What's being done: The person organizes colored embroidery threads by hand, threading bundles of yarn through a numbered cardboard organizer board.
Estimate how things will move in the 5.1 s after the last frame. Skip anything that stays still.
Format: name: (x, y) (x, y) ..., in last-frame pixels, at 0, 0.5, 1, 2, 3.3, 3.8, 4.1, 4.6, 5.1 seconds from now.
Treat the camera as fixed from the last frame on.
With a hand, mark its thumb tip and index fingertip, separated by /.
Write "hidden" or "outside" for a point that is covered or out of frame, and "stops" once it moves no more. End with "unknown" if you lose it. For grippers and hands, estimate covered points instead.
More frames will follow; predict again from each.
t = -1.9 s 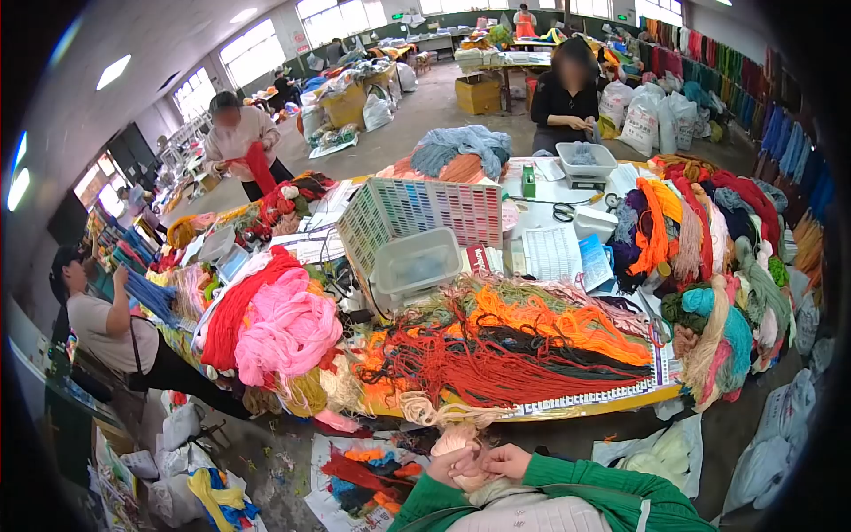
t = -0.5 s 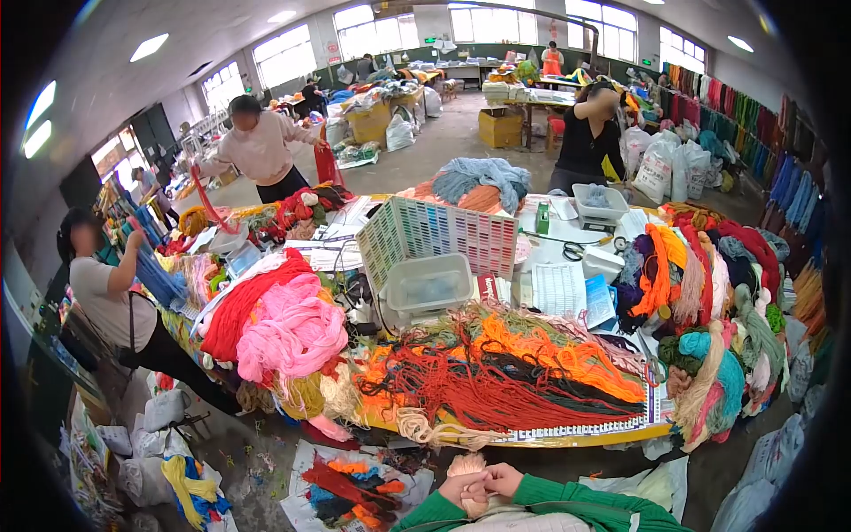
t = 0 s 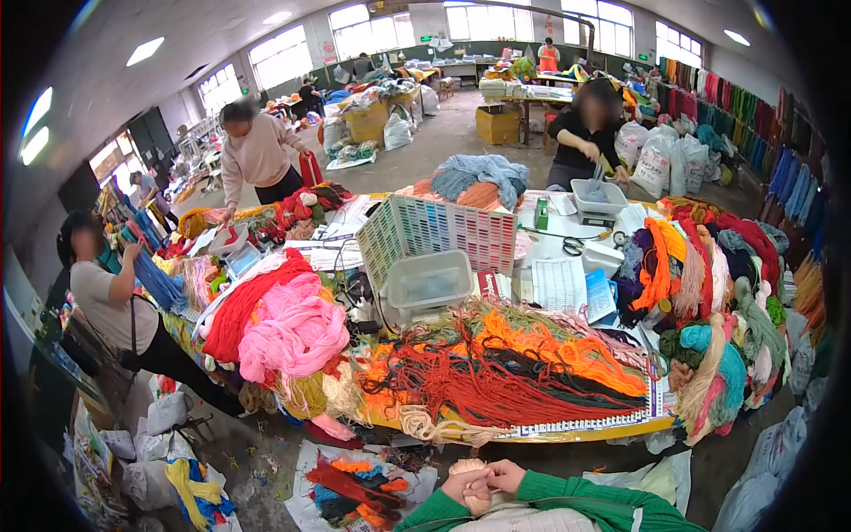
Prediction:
large peach thread skein: (469, 480) (469, 479) (470, 479) (462, 473) (474, 453) (432, 473) (428, 474) (490, 479) (464, 469)
left hand: (484, 470)/(490, 474) (484, 472)/(491, 477) (483, 472)/(489, 478) (472, 460)/(480, 461) (491, 448)/(508, 438) (400, 450)/(406, 453) (466, 467)/(457, 475) (494, 484)/(503, 478) (476, 463)/(485, 468)
right hand: (481, 483)/(476, 483) (479, 480)/(475, 484) (480, 479)/(475, 484) (480, 483)/(478, 487) (496, 456)/(490, 458) (487, 516)/(475, 511) outside (475, 528)/(467, 528) (498, 481)/(495, 488)

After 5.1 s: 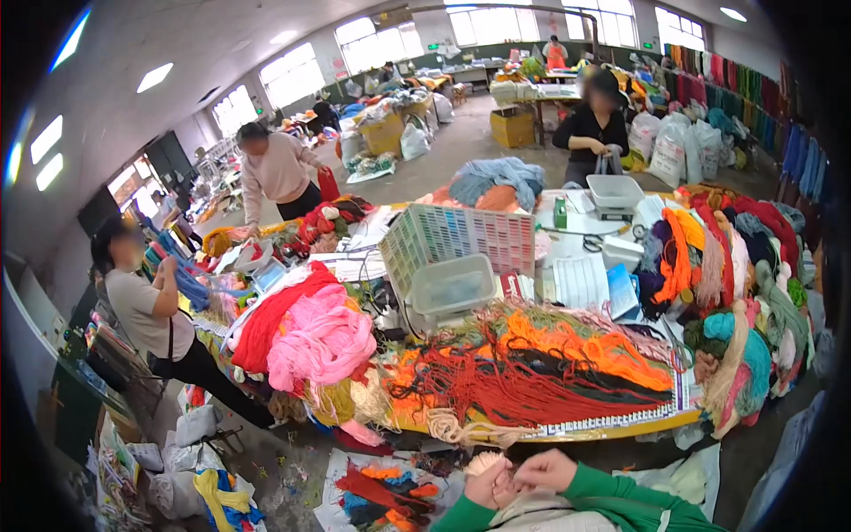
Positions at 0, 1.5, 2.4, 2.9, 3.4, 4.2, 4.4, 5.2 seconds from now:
large peach thread skein: (487, 467) (586, 420) (589, 420) (581, 417) stops
left hand: (499, 461)/(507, 465) (600, 417)/(607, 413) (584, 409)/(606, 406) (591, 412)/(600, 408) (580, 406)/(603, 405) (581, 414)/(600, 405) stops
right hand: (520, 477)/(516, 485) (616, 427)/(605, 429) (611, 422)/(603, 420) (604, 420)/(599, 421) (601, 426)/(594, 421) (606, 420)/(598, 419) stops

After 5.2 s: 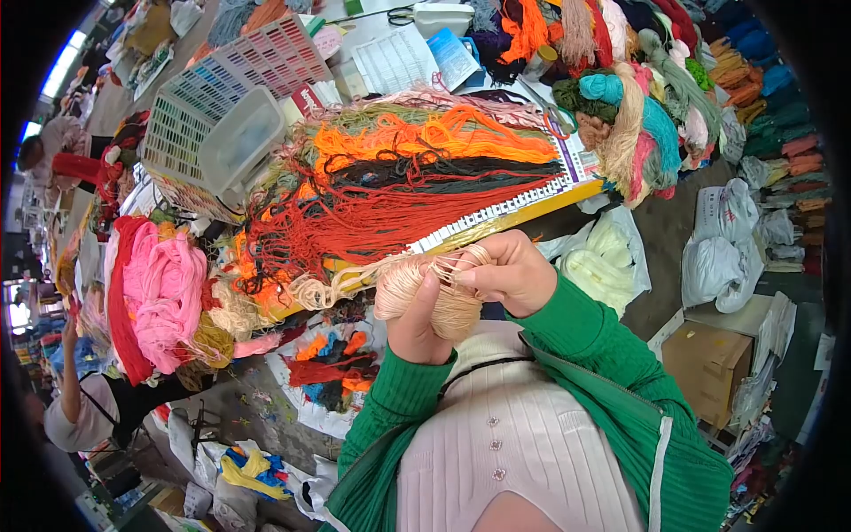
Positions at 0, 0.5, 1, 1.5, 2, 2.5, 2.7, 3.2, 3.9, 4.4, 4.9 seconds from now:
large peach thread skein: (423, 291) (423, 293) (422, 294) (431, 297) (422, 289) (387, 268) (371, 290) (326, 330) (390, 263) (384, 254) (391, 251)
thin bunch of peach threads: hidden hidden hidden hidden hidden (467, 245) (494, 155) (568, 121) (464, 183) stops
left hand: (427, 279)/(441, 257) (429, 283)/(438, 260) (435, 290)/(444, 259) (413, 285)/(449, 260) (433, 278)/(443, 260) (393, 269)/(402, 260) (303, 328)/(313, 322) (286, 352)/(292, 346) (419, 254)/(422, 256) (405, 251)/(407, 253) (413, 248)/(418, 241)
right hand: (466, 278)/(460, 280) (467, 279)/(464, 280) (481, 281)/(478, 282) (483, 273)/(464, 272) (460, 278)/(450, 274) (516, 260)/(521, 264) (584, 127)/(580, 131) (595, 87)/(593, 86) (432, 257)/(423, 241) (435, 248)/(429, 243) (432, 244)/(431, 236)

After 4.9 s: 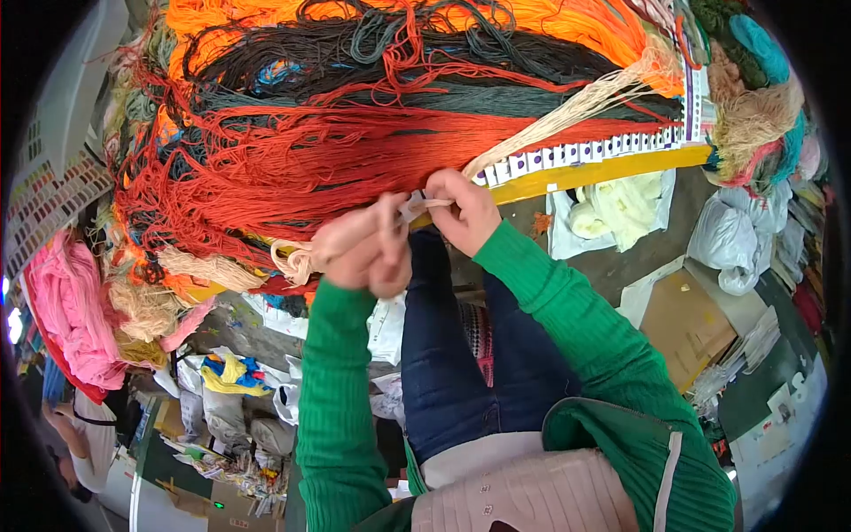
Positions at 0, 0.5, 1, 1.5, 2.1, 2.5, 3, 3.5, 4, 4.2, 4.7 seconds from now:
large peach thread skein: (346, 237) (351, 256) (301, 270) (251, 335) (328, 518) outside outside outside outside stops
thin bunch of peach threads: (558, 120) (470, 156) (280, 241) (248, 282) (242, 332) stops
left hand: (394, 234)/(407, 207) (322, 225)/(328, 233) (361, 235)/(363, 231) (199, 358)/(207, 348) outside/(372, 505) outside outside outside outside outside outside
right hand: (436, 210)/(434, 195) (416, 214)/(413, 209) (415, 209)/(405, 206) (413, 231)/(396, 191) (403, 518)/(408, 506) outside outside outside outside outside outside

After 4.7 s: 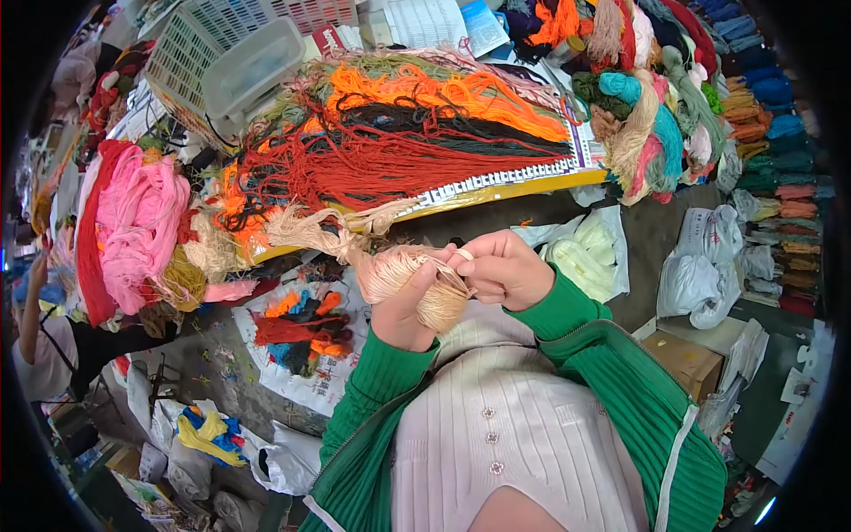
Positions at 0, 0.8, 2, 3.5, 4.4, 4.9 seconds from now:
large peach thread skein: (411, 281) (412, 267) (407, 247) (410, 220) (319, 290) (403, 211)
thin bunch of peach threads: hidden hidden hidden (452, 187) (592, 134) (495, 147)
left hand: (429, 268)/(438, 252) (403, 253)/(445, 233) (425, 238)/(428, 217) (422, 213)/(434, 196) (242, 312)/(251, 306) (437, 204)/(438, 211)
right hand: (463, 271)/(454, 274) (453, 261)/(446, 262) (448, 247)/(441, 249) (463, 213)/(457, 214) (623, 91)/(619, 94) (445, 196)/(444, 191)

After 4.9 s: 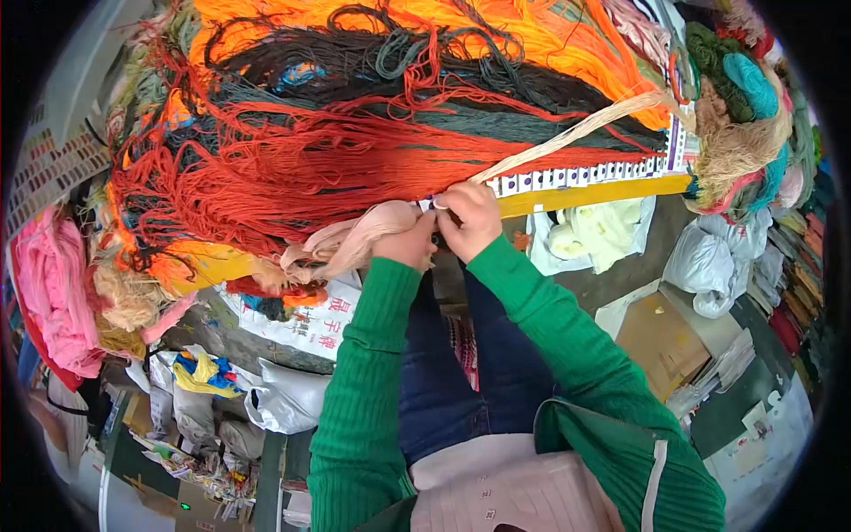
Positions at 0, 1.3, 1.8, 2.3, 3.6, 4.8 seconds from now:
large peach thread skein: (368, 230) (377, 223) (296, 281) (344, 236) outside outside
thin bunch of peach threads: (565, 138) (563, 161) (387, 223) (277, 241) (244, 397) (244, 397)
left hand: (431, 217)/(432, 225) (424, 231)/(431, 232) (240, 249)/(260, 242) (384, 228)/(385, 222) outside outside
right hand: (447, 210)/(446, 204) (450, 214)/(442, 194) (432, 224)/(430, 220) (429, 212)/(418, 196) outside outside

